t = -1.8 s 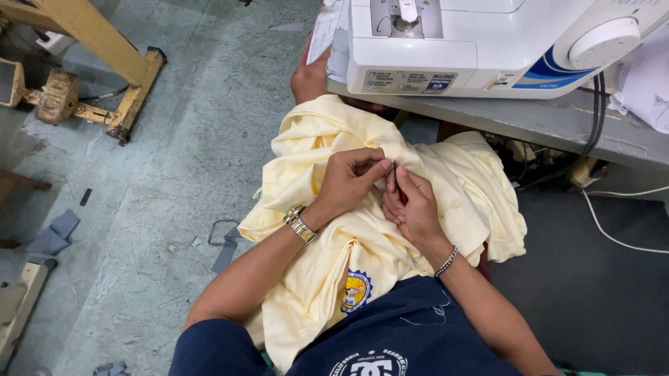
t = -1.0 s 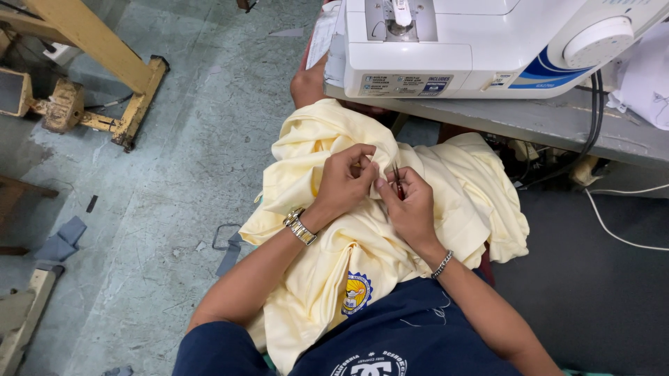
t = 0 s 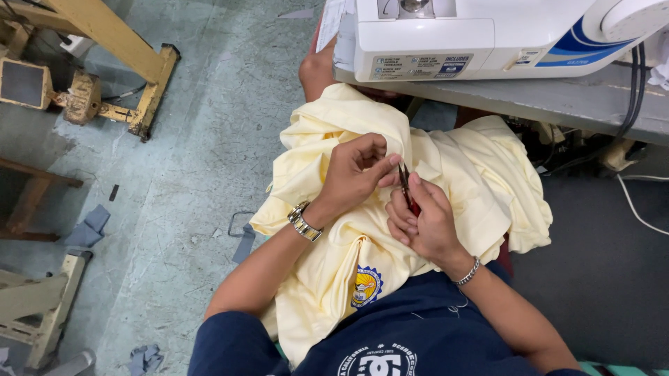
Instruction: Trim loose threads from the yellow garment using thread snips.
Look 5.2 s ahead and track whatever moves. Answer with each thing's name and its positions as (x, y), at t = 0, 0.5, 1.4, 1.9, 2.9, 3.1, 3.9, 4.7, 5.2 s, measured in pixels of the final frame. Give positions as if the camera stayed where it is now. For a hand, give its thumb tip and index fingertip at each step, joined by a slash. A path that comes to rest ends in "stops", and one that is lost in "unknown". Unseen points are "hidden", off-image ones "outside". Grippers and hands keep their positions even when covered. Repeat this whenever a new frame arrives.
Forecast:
red-handled thread snips: (408, 190) (411, 189) (410, 187) (415, 185) (412, 181) (413, 185) (411, 177) (415, 178) (416, 181)
left hand: (399, 161)/(387, 158) (399, 163)/(392, 163) (396, 167)/(404, 160) (406, 165)/(407, 163) (399, 167)/(399, 151) (399, 166)/(398, 149) (400, 167)/(400, 149) (404, 168)/(404, 155) (404, 169)/(405, 155)
right hand: (413, 175)/(381, 182) (417, 171)/(384, 182) (415, 170)/(388, 186) (423, 167)/(395, 188) (418, 165)/(400, 190) (422, 164)/(398, 189) (418, 163)/(401, 188) (423, 163)/(405, 189) (425, 163)/(406, 189)

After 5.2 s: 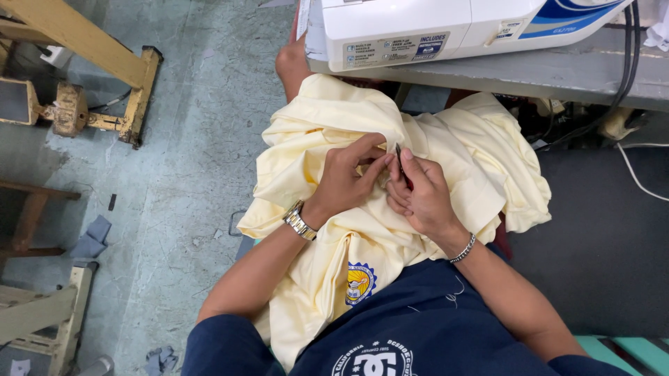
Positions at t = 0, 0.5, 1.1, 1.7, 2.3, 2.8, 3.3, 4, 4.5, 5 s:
pale yellow garment: (383, 193) (382, 193) (378, 194) (376, 194) (372, 196) (375, 195) (379, 195) (375, 197) (368, 199) (370, 194)
red-handled thread snips: (401, 168) (401, 168) hidden hidden (417, 131) (407, 146) (388, 159) (405, 164) (412, 159) (400, 176)
left hand: (387, 157)/(388, 142) (386, 156)/(385, 138) (386, 159)/(381, 133) (388, 165)/(377, 137) (395, 174)/(373, 126) (357, 129)/(363, 123) (314, 107)/(324, 110) (354, 115)/(358, 113) (363, 134)/(353, 136) (386, 151)/(384, 148)
right hand: (409, 148)/(392, 177) (407, 147)/(393, 178) (508, 158)/(499, 223) (465, 163)/(452, 183) (396, 127)/(394, 131) (382, 144)/(382, 152) (366, 168)/(373, 169) (401, 166)/(394, 193) (419, 150)/(400, 170) (406, 157)/(378, 176)

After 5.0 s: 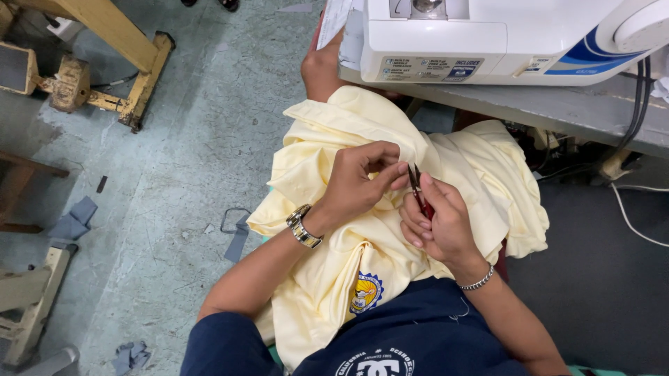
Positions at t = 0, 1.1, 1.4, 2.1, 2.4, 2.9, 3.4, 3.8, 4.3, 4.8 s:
red-handled thread snips: (419, 192) (423, 194) (426, 192) (423, 185) (424, 191) (424, 191) (422, 187) (425, 186) (425, 184) (432, 185)
left hand: (409, 166)/(407, 164) (406, 172)/(418, 161) (412, 174)/(415, 162) (412, 173)/(413, 163) (409, 171)/(411, 161) (410, 172)/(412, 159) (410, 172)/(411, 158) (412, 175)/(414, 161) (414, 175)/(416, 162) (411, 188)/(414, 164)
right hand: (427, 174)/(398, 189) (431, 173)/(401, 190) (435, 173)/(407, 194) (430, 172)/(413, 199) (433, 171)/(411, 197) (434, 170)/(411, 195) (432, 170)/(412, 196) (434, 171)/(415, 195) (434, 170)/(418, 196) (420, 176)/(417, 175)

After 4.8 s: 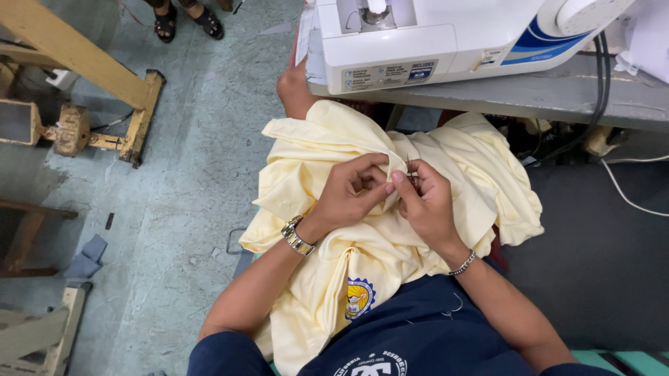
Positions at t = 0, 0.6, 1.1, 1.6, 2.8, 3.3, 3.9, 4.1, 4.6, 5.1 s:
red-handled thread snips: (413, 181) (385, 194) (381, 203) hidden hidden (388, 174) (380, 174) stops
left hand: (392, 186)/(392, 162) (361, 156)/(355, 168) (360, 156)/(361, 156) (368, 154)/(363, 157) (356, 139)/(355, 142) (365, 148)/(359, 144) (364, 152)/(359, 145) (367, 154)/(363, 147) stops
right hand: (400, 173)/(397, 172) (369, 197)/(381, 197) (363, 203)/(376, 202) (591, 330)/(548, 315) unknown

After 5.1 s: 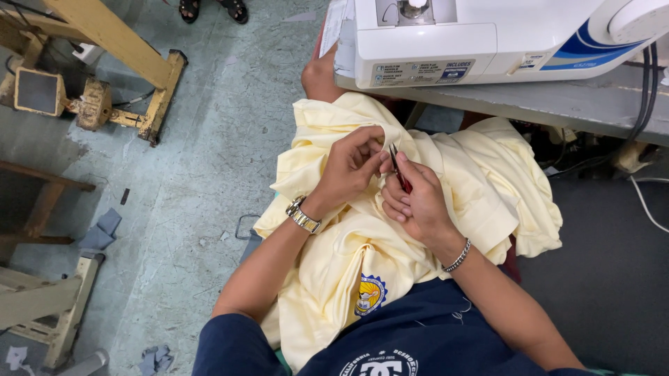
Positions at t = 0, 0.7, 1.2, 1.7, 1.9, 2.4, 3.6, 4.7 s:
red-handled thread snips: (399, 171) (399, 176) (398, 176) (402, 177) (403, 175) (400, 173) (404, 175) (423, 164)
left hand: (386, 153)/(389, 140) (388, 149)/(391, 149) (389, 150)/(388, 153) (391, 159)/(395, 154) (392, 156)/(393, 152) (391, 152)/(392, 157) (389, 155)/(390, 146) (389, 158)/(390, 159)
right hand: (403, 153)/(380, 168) (404, 156)/(379, 176) (403, 157)/(378, 176) (407, 157)/(383, 181) (410, 156)/(387, 181) (407, 159)/(393, 186) (412, 155)/(391, 183) (412, 157)/(405, 155)

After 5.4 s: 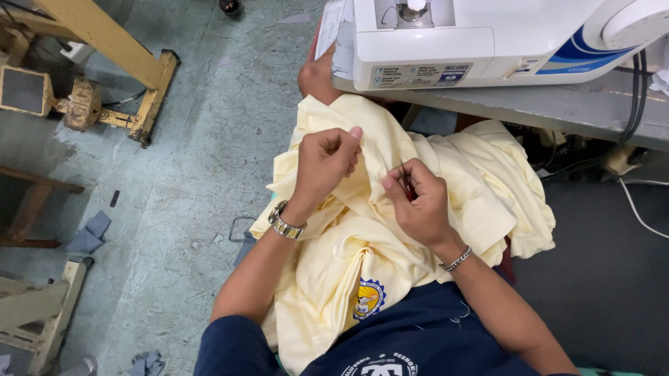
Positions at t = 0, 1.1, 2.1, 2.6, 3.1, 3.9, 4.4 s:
red-handled thread snips: (407, 184) (375, 198) (401, 184) (401, 183) (400, 182) (405, 174) (405, 174)
left hand: (360, 132)/(359, 154) (364, 136)/(369, 151) (389, 163)/(385, 160) (390, 162)/(387, 160) (386, 162)/(392, 150) (399, 159)/(398, 156) (397, 160)/(394, 154)
right hand: (386, 176)/(392, 179) (367, 201)/(379, 199) (410, 168)/(379, 189) (409, 164)/(386, 193) (407, 162)/(382, 185) (413, 162)/(389, 182) (414, 162)/(398, 187)

